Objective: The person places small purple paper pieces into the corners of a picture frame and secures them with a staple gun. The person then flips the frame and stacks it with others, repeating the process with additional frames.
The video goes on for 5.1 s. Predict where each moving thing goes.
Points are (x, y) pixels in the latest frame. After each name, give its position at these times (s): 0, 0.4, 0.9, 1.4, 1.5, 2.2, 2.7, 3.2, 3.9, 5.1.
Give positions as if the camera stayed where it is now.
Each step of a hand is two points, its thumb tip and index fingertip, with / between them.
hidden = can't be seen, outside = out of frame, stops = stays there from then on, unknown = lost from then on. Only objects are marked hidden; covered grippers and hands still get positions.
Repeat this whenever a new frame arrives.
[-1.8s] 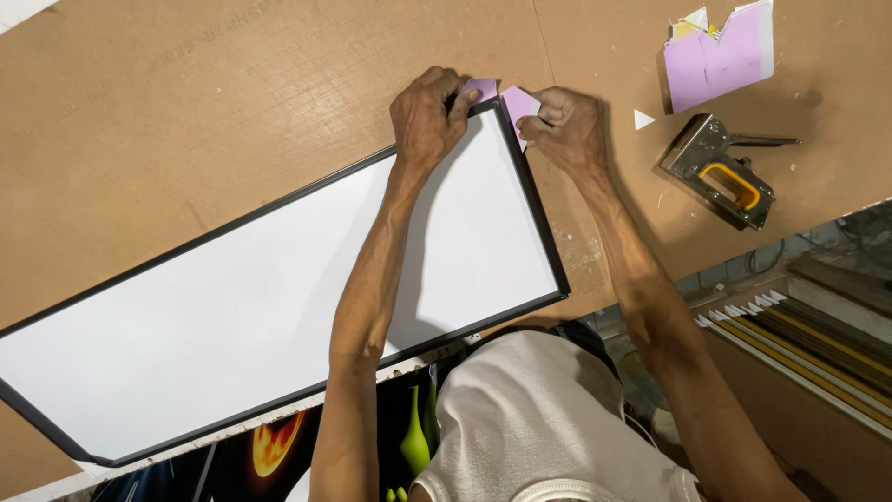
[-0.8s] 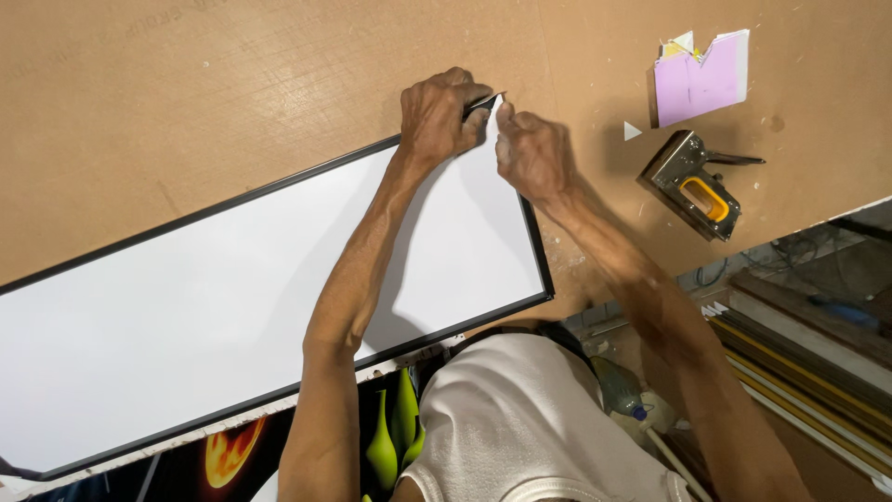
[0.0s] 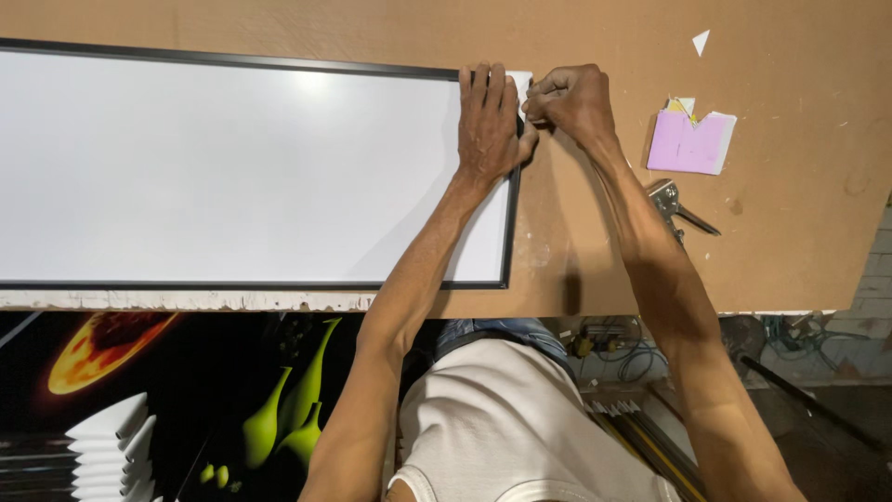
metal staple gun with yellow grip: (669, 206) (655, 231) (637, 252) (579, 83) (575, 79) (568, 82) (612, 59) (632, 118) stops
purple and white paper corner piece: (520, 84) (513, 79) (528, 85) (539, 94) (533, 90) (534, 95) (529, 80) (509, 75) (509, 75) hidden
purple and white paper corner piece: hidden hidden hidden hidden hidden hidden hidden (686, 128) (623, 238) (499, 269)
left hand: (527, 124)/(509, 80) (517, 113)/(504, 81) (528, 120)/(520, 91) (533, 131)/(525, 98) (532, 127)/(524, 91) (529, 116)/(527, 102) (527, 114)/(517, 80) (522, 128)/(521, 109) (602, 251)/(605, 237) (474, 299)/(473, 281)
right hand: (534, 110)/(537, 99) (668, 255)/(681, 215) (645, 278)/(642, 260) (641, 123)/(631, 96) (634, 119)/(632, 94) (610, 110)/(617, 91) (623, 72)/(635, 68) (639, 147)/(679, 159) (690, 228)/(676, 215) (518, 255)/(516, 247)

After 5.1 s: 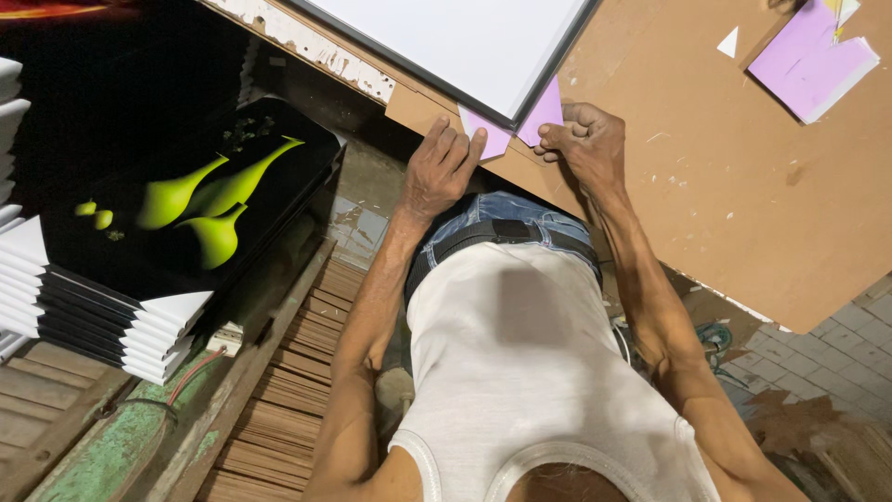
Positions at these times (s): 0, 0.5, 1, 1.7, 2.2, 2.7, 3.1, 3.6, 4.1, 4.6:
metal staple gun with yellow grip: outside outside outside hidden hidden (668, 107) (535, 198) (534, 176) (648, 172) (654, 166)
purple and white paper corner piece: (513, 131) (512, 130) (513, 133) (518, 137) (507, 146) (514, 153) (523, 155) (535, 149) (536, 140) (533, 121)
left hand: (468, 153)/(480, 127) (471, 150)/(482, 124) (484, 143)/(487, 125) (502, 142)/(495, 145) (481, 155)/(487, 163) (497, 158)/(487, 160) (499, 163)/(500, 162) (512, 159)/(520, 166) (503, 133)/(506, 124) (511, 170)/(526, 105)
right hand: (542, 125)/(544, 117) (540, 129)/(545, 107) (539, 112)/(535, 105) (512, 157)/(526, 148) (594, 131)/(603, 126) (660, 175)/(680, 130) (533, 269)/(561, 222) (528, 241)/(544, 223) (626, 200)/(649, 216) (628, 198)/(629, 187)

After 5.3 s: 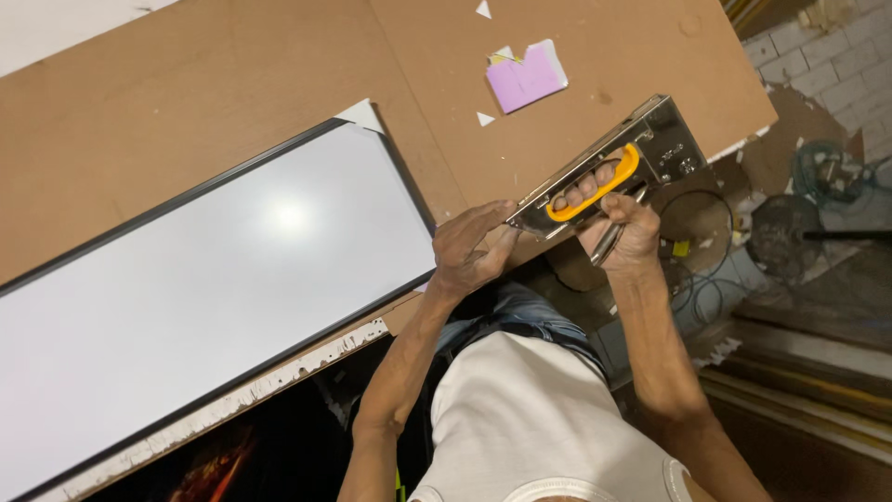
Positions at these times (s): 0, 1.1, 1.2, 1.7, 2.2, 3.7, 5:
metal staple gun with yellow grip: (609, 174) outside outside outside outside outside outside
left hand: (510, 227)/(505, 206) (709, 159)/(707, 156) (727, 123)/(723, 123) outside outside outside outside
right hand: (607, 203)/(606, 180) outside outside outside outside outside outside

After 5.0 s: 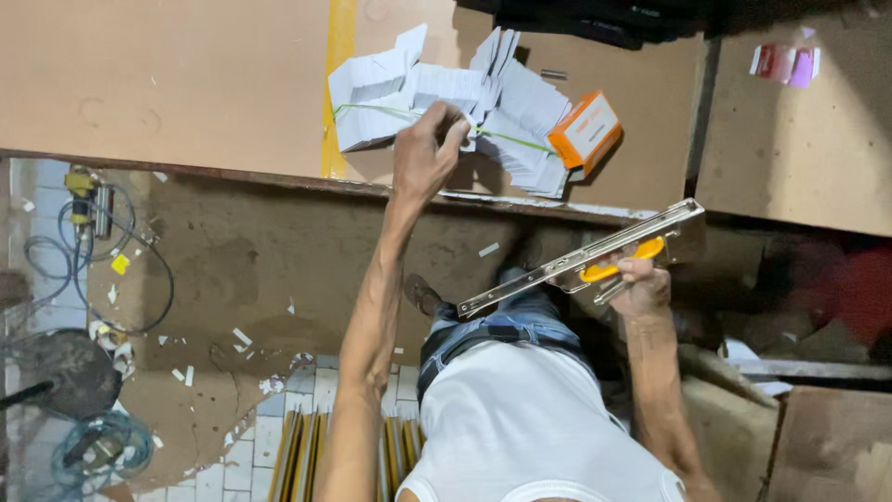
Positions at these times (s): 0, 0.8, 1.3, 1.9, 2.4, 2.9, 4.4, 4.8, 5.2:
metal staple gun with yellow grip: (620, 255) (670, 270) (522, 207) (241, 243) outside outside outside outside outside
strip of metal staples: (553, 74) (475, 119) (425, 147) (117, 260) outside outside hidden hidden hidden
left hand: (463, 126)/(461, 124) (573, 57)/(571, 62) (463, 160)/(447, 151) (131, 257)/(133, 261) outside outside outside outside outside
right hand: (628, 270)/(624, 242) (674, 284)/(682, 274) (523, 226)/(506, 214) (252, 260)/(243, 248) (1, 217)/outside outside outside outside outside

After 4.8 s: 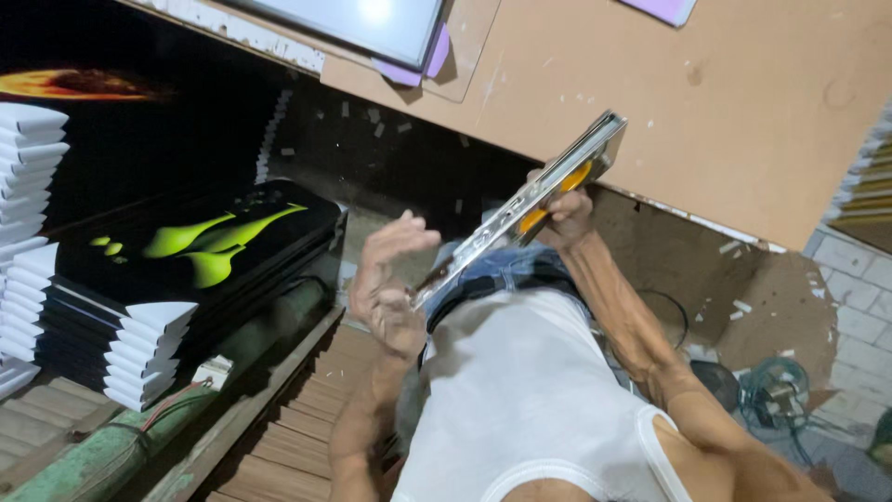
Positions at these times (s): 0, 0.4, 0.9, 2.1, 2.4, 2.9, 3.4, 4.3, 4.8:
metal staple gun with yellow grip: (555, 184) (589, 184) (638, 154) (618, 134) (619, 136) (628, 142) (617, 140) (600, 160) (697, 126)
left hand: (404, 289)/(434, 238) (477, 235)/(471, 229) (494, 196)/(488, 191) (477, 179)/(468, 218) (468, 172)/(467, 221) (478, 182)/(469, 226) (515, 197)/(484, 218) (574, 211)/(561, 170) (599, 143)/(617, 98)
right hand: (553, 207)/(550, 186) (589, 215)/(599, 196) (618, 184)/(612, 189) (602, 178)/(607, 162) (597, 175)/(601, 166) (602, 183)/(616, 176) (632, 155)/(651, 105) (583, 171)/(622, 121) (643, 138)/(721, 107)

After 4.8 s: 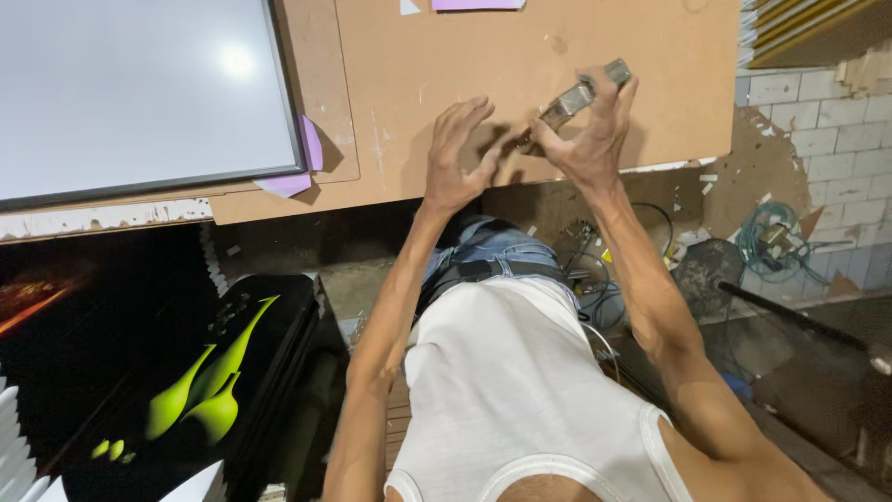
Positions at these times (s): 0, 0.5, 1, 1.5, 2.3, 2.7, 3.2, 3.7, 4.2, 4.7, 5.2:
metal staple gun with yellow grip: (571, 106) (493, 105) (401, 132) (414, 98) (414, 98) (414, 98) (414, 98) (414, 98) (454, 113) (425, 78) (384, 178)
purple and white paper corner piece: (300, 170) (300, 170) (300, 160) (346, 184) (332, 192) (328, 189) (330, 184) (337, 183) (349, 184) (331, 176) (341, 181)
left hand: (494, 149)/(489, 106) (501, 160)/(485, 142) (316, 216)/(294, 155) (307, 212)/(308, 172) (310, 184)/(310, 178) (307, 221)/(309, 204) (318, 195)/(312, 194) (319, 203)/(344, 190) (324, 208)/(337, 203) (309, 196)/(325, 186) (317, 201)/(334, 190)
right hand: (532, 123)/(584, 72) (511, 127)/(541, 46) (437, 150)/(429, 140) (385, 187)/(381, 164) (359, 194)/(357, 185) (348, 194)/(356, 187) (346, 199)/(350, 188) (352, 192)/(352, 185) (472, 146)/(508, 121) (452, 127)/(472, 107) (432, 230)/(432, 201)

